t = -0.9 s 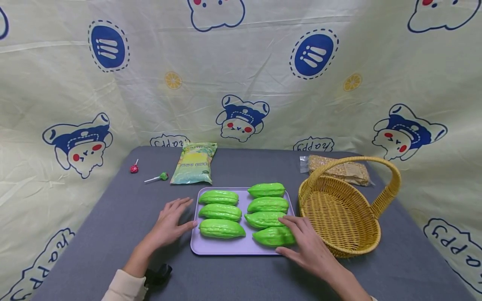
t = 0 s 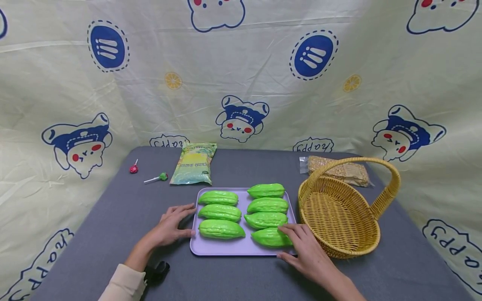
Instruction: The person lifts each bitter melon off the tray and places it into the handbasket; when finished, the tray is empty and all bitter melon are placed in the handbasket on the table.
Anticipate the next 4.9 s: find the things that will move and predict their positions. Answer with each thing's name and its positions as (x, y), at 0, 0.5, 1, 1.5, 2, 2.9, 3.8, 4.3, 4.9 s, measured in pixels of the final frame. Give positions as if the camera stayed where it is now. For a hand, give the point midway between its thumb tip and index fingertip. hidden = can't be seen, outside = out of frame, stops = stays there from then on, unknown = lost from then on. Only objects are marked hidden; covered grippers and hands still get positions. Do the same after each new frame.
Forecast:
green bitter melon: (273, 237) (272, 237) (272, 237) (272, 238) (271, 238) (302, 220) (333, 213) (334, 228) (336, 238)
right hand: (285, 240) (284, 241) (285, 237) (285, 237) (286, 238) (317, 221) (346, 214) (346, 228) (348, 237)

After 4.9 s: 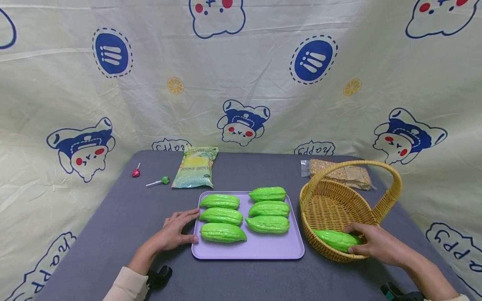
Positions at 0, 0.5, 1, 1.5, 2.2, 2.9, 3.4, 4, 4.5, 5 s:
right hand: (350, 240) (350, 242) (343, 238) (344, 240) (336, 224) (284, 225) (253, 236) (235, 233) stops

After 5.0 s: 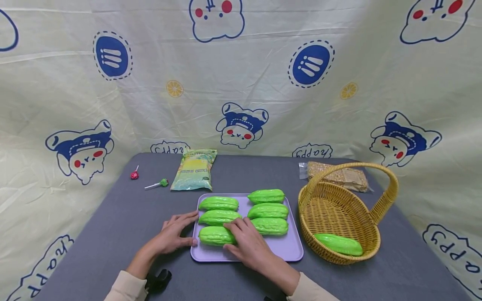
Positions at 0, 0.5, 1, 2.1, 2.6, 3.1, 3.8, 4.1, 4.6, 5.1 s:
green bitter melon: (221, 236) (236, 231) (270, 219) (335, 217) (331, 219) (327, 221) (327, 226) stops
right hand: (232, 234) (249, 230) (284, 219) (344, 215) (339, 215) (335, 219) (334, 224) stops

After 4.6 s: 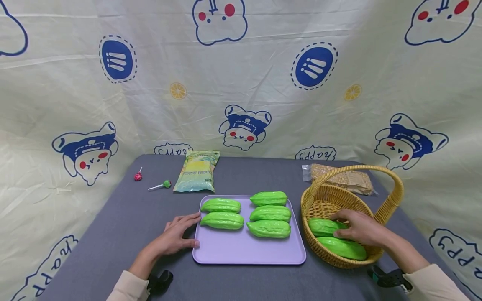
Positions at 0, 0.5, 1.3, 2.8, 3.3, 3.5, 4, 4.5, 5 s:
right hand: (337, 226) (337, 228) (336, 221) (271, 225) (250, 224) (246, 222) (239, 219) stops

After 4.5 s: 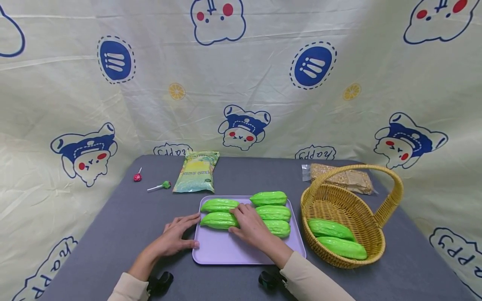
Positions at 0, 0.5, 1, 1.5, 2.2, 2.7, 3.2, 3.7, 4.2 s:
green bitter melon: (222, 221) (222, 220) (231, 215) (255, 216) (296, 220) (326, 220) (338, 213) (337, 207) (335, 205)
right hand: (238, 218) (238, 218) (249, 214) (273, 216) (317, 221) (343, 221) (355, 214) (352, 205) (348, 203)

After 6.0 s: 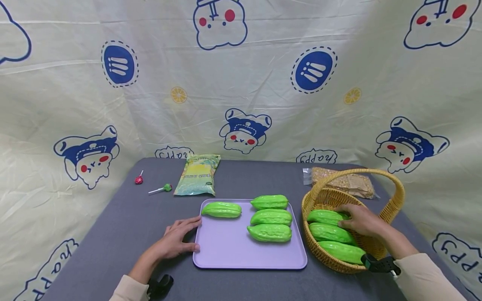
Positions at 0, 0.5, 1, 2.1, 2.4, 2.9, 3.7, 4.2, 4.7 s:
right hand: (341, 216) (338, 215) (336, 215) (340, 209) (337, 211) (324, 219) (275, 224) (255, 219) (243, 211)

